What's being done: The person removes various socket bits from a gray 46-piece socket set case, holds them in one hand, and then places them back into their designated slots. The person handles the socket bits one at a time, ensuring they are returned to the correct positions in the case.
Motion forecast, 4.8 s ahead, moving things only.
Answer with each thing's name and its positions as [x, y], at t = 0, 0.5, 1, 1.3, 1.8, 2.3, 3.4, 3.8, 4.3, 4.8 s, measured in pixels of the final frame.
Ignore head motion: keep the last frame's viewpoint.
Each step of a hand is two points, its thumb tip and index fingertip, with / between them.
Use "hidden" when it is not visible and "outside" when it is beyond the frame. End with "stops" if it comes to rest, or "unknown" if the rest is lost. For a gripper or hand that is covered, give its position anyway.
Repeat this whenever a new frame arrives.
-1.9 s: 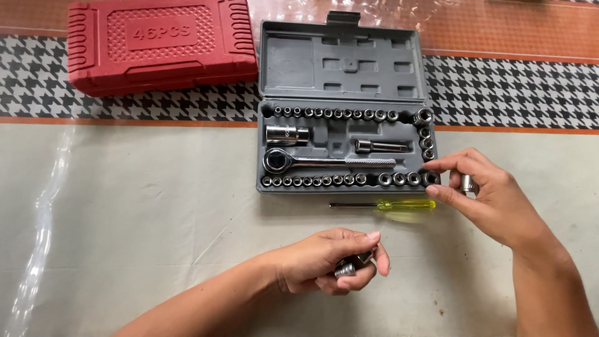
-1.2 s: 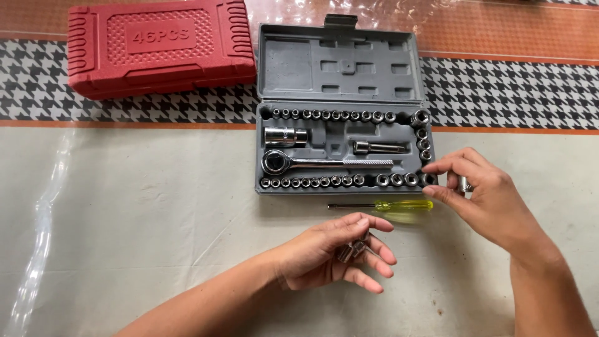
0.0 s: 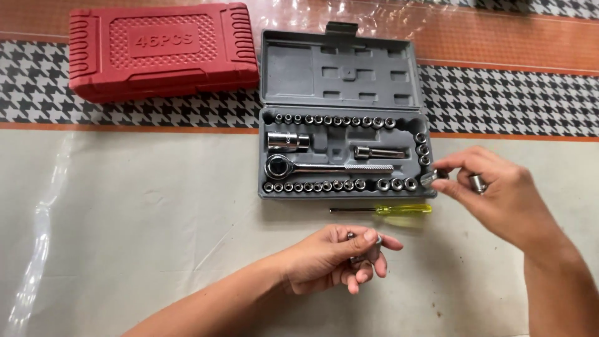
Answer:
medium chrome socket: [477, 183] [469, 190] [426, 258] [480, 174] [452, 134] [463, 120] [405, 121] stops
wide chrome socket: hidden hidden [377, 250] [446, 164] [419, 122] stops
left hand: [377, 235]/[399, 248] [377, 234]/[400, 247] [384, 273]/[398, 263] [383, 270]/[397, 239] [381, 271]/[399, 247] [378, 260]/[394, 238] [376, 265]/[385, 249] stops
right hand: [438, 187]/[436, 167] [436, 185]/[425, 176] [386, 270]/[369, 236] [439, 173]/[441, 158] [419, 131]/[418, 110] [479, 109]/[464, 90] [403, 127]/[404, 106] [404, 123]/[401, 112] [402, 127]/[400, 113] [411, 123]/[408, 113]

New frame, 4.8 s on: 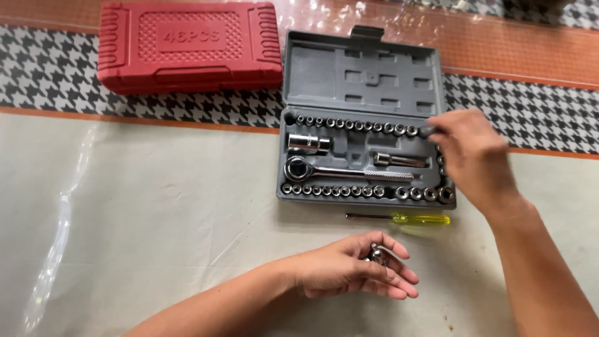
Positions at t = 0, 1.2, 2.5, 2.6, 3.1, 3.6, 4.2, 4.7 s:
medium chrome socket: [426, 131] hidden [388, 257] [389, 256] [395, 247] [444, 159] hidden hidden
left hand: [394, 275]/[402, 259] [393, 257]/[406, 255] [393, 266]/[406, 258] [393, 267]/[406, 259] [381, 219]/[410, 237] [383, 221]/[413, 246] stops
right hand: [434, 132]/[432, 123] [443, 221]/[428, 210] [435, 197]/[427, 184] [439, 199]/[429, 187] [439, 236]/[429, 216] [445, 170]/[442, 163] [430, 134]/[423, 129] [436, 135]/[416, 132]

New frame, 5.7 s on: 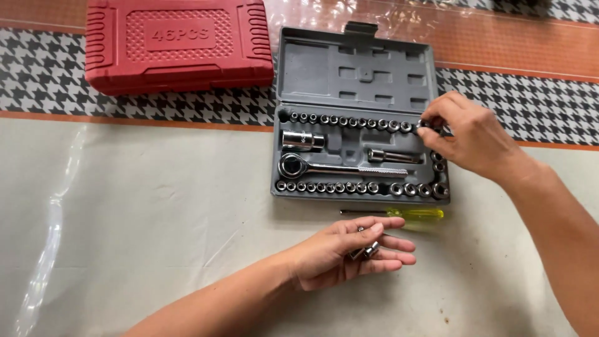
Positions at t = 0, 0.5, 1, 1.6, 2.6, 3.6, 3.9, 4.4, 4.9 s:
medium chrome socket: [422, 124] hidden hidden [409, 186] stops
medium chrome socket: [410, 189] [410, 189] [402, 222] hidden [379, 242] [418, 125] stops
left hand: [381, 228]/[404, 226] [378, 219]/[402, 220] [372, 211]/[402, 218] [385, 245]/[402, 241] [368, 206]/[398, 223] [369, 205]/[402, 226] stops
right hand: [423, 129]/[427, 119] [418, 197]/[418, 187] [407, 237]/[406, 216] [413, 191]/[409, 179] [391, 239]/[377, 210] [422, 128]/[419, 119] [447, 129]/[420, 126] [428, 128]/[416, 119] [412, 197]/[412, 178]

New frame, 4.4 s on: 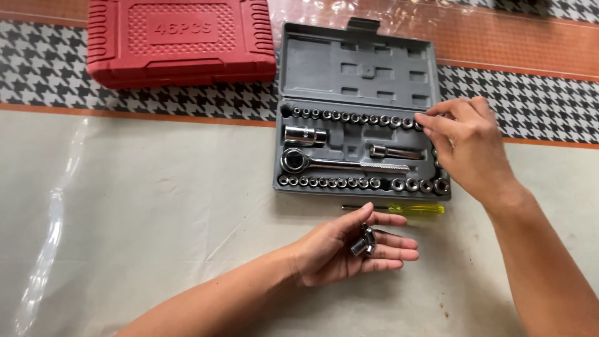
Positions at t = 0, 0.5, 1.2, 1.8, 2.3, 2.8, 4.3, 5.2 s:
bunch of chrome sockets: [363, 242] [363, 242] [359, 230] [358, 227] [362, 234] [359, 238] [369, 247] [370, 247]
medium chrome socket: [398, 184] [398, 184] [399, 195] [378, 227] [383, 238] hidden [412, 179] [396, 184]
left hand: [373, 204]/[406, 223] [371, 202]/[405, 223] [352, 185]/[394, 197] [343, 179]/[392, 196] [350, 185]/[400, 206] [349, 189]/[395, 203] [376, 210]/[409, 235] [378, 215]/[401, 222]
right hand: [430, 127]/[418, 118] [414, 195]/[414, 176] [405, 203]/[411, 187] [402, 236]/[398, 218] [421, 137]/[422, 128] [365, 244]/[354, 236] [414, 191]/[417, 179] [478, 181]/[455, 162]

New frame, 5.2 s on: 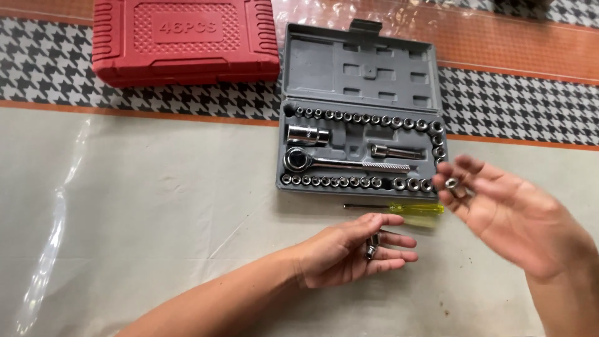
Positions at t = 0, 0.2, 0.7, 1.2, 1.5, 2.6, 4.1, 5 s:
small chrome socket: [454, 185] [445, 197] [432, 211] [407, 185] [392, 181] hidden hidden hidden
small chrome socket: [365, 182] [365, 182] [365, 182] [365, 182] [365, 182] [365, 182] [365, 182] [380, 174]
left hand: [380, 215]/[403, 222] [370, 201]/[404, 214] [368, 198]/[406, 217] [378, 207]/[411, 227] [370, 198]/[409, 221] [376, 202]/[413, 232] stops
right hand: [479, 182]/[456, 163] [463, 207]/[433, 184] [444, 222]/[425, 201] [407, 199]/[405, 178] [392, 192]/[390, 172] [378, 186]/[379, 178] [373, 188]/[371, 179] [387, 178]/[367, 162]

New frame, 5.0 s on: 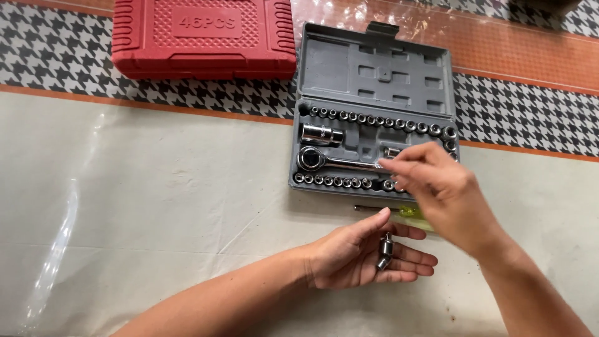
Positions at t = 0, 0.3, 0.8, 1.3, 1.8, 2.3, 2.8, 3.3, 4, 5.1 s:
bunch of chrome sockets: [386, 252] [386, 252] [385, 252] [386, 257] [386, 257] [386, 257] [387, 258] [386, 257] hidden [264, 166]
small chrome socket: [357, 183] [357, 183] [357, 183] [357, 183] [357, 183] [357, 183] [357, 183] [374, 169] [356, 181] hidden
left hand: [391, 206]/[425, 238] [390, 203]/[426, 239] [390, 203]/[423, 239] [394, 211]/[424, 245] [395, 214]/[424, 248] [396, 211]/[425, 250] [395, 214]/[426, 250] [396, 215]/[425, 248] [304, 170]/[328, 171] [247, 140]/[273, 141]
right hand: [401, 180]/[382, 163] [382, 192]/[373, 173] [383, 188]/[381, 181] [369, 188]/[366, 178] [379, 190]/[374, 179] [368, 193]/[361, 175] [363, 180]/[366, 178] [382, 171]/[381, 165] [361, 187]/[356, 176] [346, 181]/[356, 179]

